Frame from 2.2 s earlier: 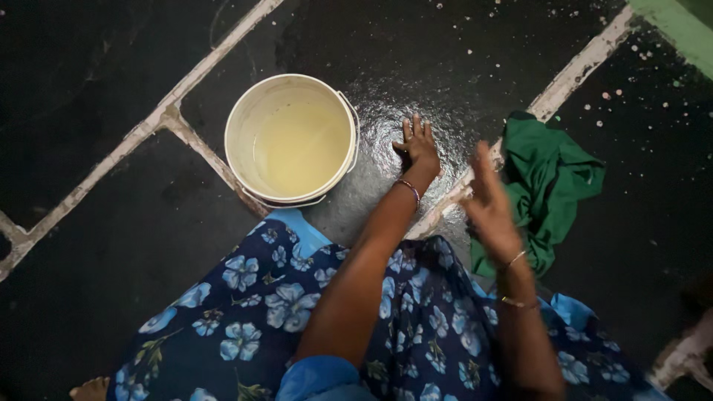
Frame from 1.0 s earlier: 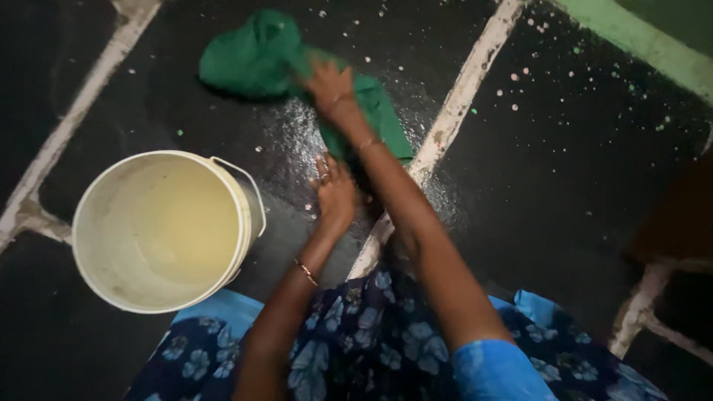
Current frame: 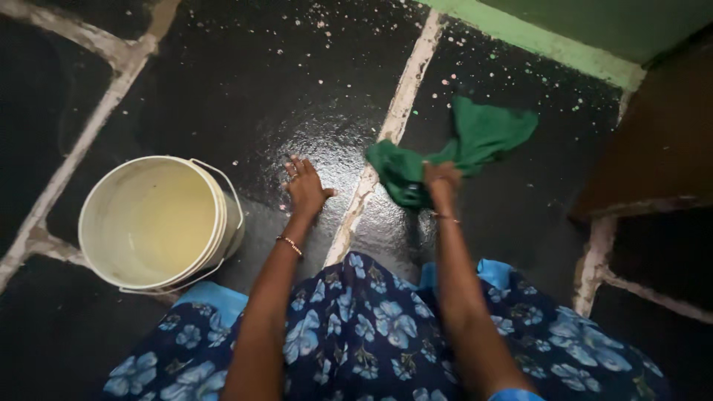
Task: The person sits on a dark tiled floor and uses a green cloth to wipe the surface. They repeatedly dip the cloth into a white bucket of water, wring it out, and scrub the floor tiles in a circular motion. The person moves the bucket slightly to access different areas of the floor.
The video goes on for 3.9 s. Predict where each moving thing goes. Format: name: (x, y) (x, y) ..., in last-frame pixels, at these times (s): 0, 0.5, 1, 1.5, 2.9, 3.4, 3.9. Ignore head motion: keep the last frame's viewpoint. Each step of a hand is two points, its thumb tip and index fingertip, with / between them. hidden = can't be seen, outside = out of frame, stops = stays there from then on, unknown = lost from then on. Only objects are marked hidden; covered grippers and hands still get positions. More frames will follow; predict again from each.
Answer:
green cloth: (451, 154) (359, 160) (336, 153) (321, 135) (299, 94) (165, 166) (76, 206)
left hand: (334, 193)/(303, 161) (321, 170)/(316, 154) (288, 161)/(284, 150) (315, 124)/(313, 73) (281, 116)/outside (44, 29)/(24, 18) (95, 157)/(27, 130)
right hand: (427, 161)/(448, 168) (382, 160)/(389, 143) (368, 186)/(382, 176) (333, 66)/(347, 78) unknown

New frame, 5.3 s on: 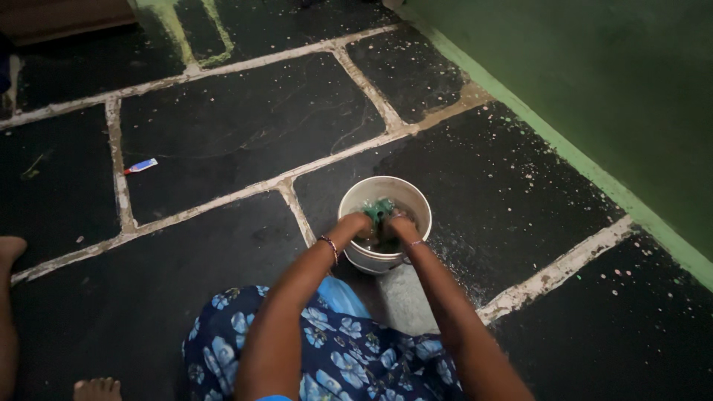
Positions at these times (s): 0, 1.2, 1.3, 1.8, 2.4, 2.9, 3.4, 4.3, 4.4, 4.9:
green cloth: (379, 214) (379, 226) (382, 229) (376, 232) (389, 202) (380, 223) (380, 221) (382, 213) (383, 215) (381, 221)
left hand: (374, 241)/(366, 232) (372, 217)/(373, 205) (368, 223)/(371, 213) (364, 222)/(367, 218) (395, 182)/(390, 162) (370, 223)/(376, 207) (368, 235)/(370, 223) (378, 207)/(373, 195) (375, 214)/(372, 205) (367, 230)/(366, 223)
right hand: (380, 240)/(385, 221) (398, 246)/(380, 213) (397, 247)/(381, 218) (391, 234)/(387, 220) (415, 181)/(410, 158) (392, 217)/(391, 207) (389, 243)/(390, 234) (381, 223)/(387, 187) (383, 227)/(386, 198) (391, 236)/(388, 221)

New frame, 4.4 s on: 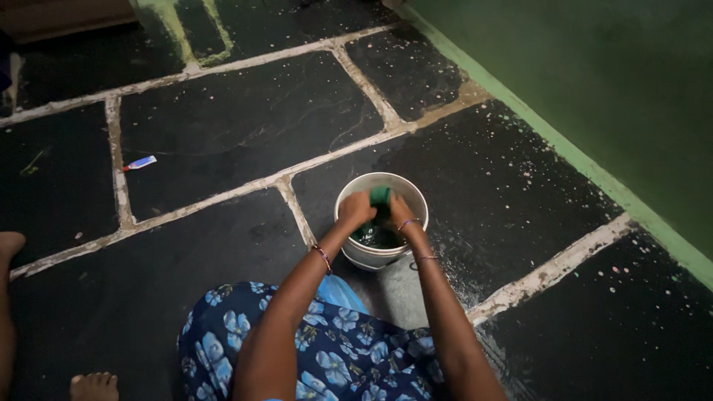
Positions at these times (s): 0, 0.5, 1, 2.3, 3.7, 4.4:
left hand: (372, 211)/(369, 201) (364, 226)/(364, 220) (379, 192)/(371, 179) (365, 228)/(367, 218) (369, 231)/(370, 211) (379, 206)/(379, 183)
right hand: (380, 223)/(383, 194) (389, 233)/(386, 218) (383, 212)/(389, 172) (387, 239)/(390, 232) (385, 224)/(385, 218) (383, 210)/(384, 198)

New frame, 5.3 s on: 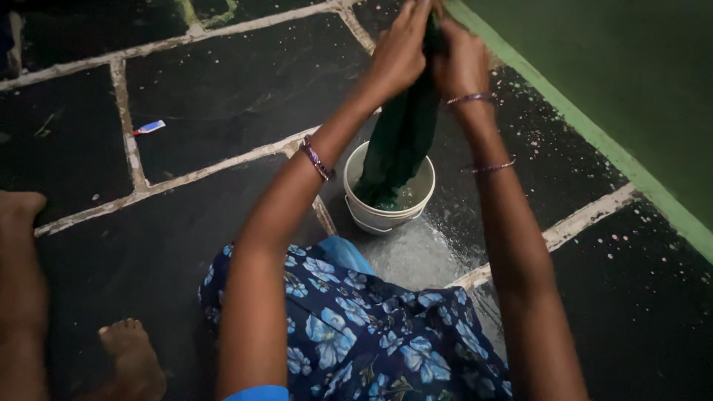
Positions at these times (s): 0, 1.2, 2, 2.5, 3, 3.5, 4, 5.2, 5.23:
green cloth: (403, 128) (385, 198) (390, 176) (391, 176) (388, 183) (393, 184) (388, 190) (406, 193) (406, 193)
left hand: (411, 47)/outside (378, 195)/(387, 164) (406, 142)/(398, 129) (393, 136)/(398, 134) (404, 149)/(409, 150) (420, 154)/(418, 137) (407, 133)/(413, 129) (391, 135)/(390, 137) (392, 135)/(390, 138)
right hand: (440, 58)/(434, 31) (381, 197)/(384, 176) (395, 166)/(396, 139) (387, 171)/(402, 138) (386, 168)/(396, 141) (392, 161)/(389, 155) (379, 167)/(389, 157) (374, 169)/(383, 174) (374, 169)/(383, 174)

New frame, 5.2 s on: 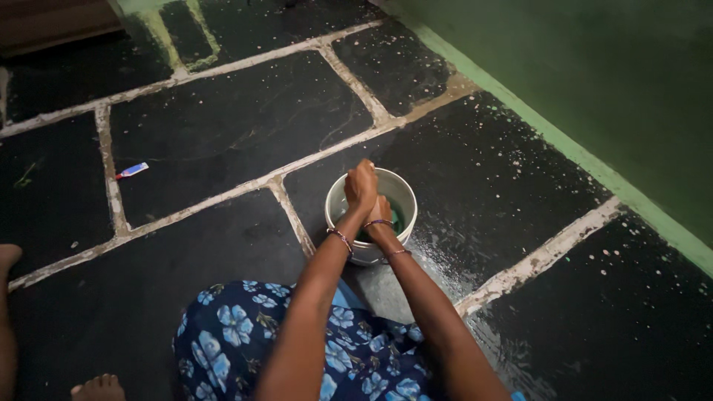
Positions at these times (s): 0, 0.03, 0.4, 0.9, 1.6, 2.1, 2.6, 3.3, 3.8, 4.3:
green cloth: (390, 223) (390, 224) (375, 229) (393, 197) (384, 193) (387, 196) (387, 204) (383, 206) (394, 194) (380, 191)
left hand: (370, 166)/(370, 169) (371, 166)/(369, 170) (383, 163)/(383, 162) (390, 218)/(390, 178) (386, 215)/(376, 220) (393, 212)/(389, 213) (387, 202)/(382, 202) (376, 199)/(379, 196) (391, 201)/(384, 190) (377, 211)/(384, 207)
right hand: (357, 201)/(366, 205) (357, 201)/(366, 204) (364, 194)/(372, 197) (380, 178)/(391, 167) (387, 198)/(363, 175) (375, 170)/(380, 173) (381, 172)/(386, 179) (388, 171)/(401, 164) (397, 158)/(407, 162) (386, 200)/(379, 153)

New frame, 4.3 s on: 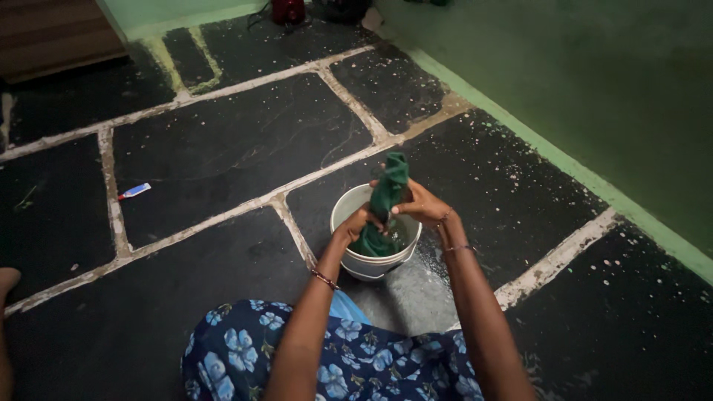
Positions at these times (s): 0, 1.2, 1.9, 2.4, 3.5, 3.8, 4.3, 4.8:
green cloth: (385, 204) (390, 196) (405, 183) (394, 183) (350, 178) (360, 175) (374, 172) (373, 173)
left hand: (382, 224)/(388, 220) (395, 235)/(395, 232) (394, 220)/(383, 200) (394, 212)/(386, 205) (379, 180)/(377, 183) (388, 183)/(387, 187) stops
right hand: (393, 212)/(384, 166) (380, 187)/(384, 189) (394, 184)/(397, 190) (380, 178)/(386, 177) (374, 205)/(381, 187) (374, 207)/(379, 195) (378, 211)/(375, 199) (369, 221)/(373, 217)

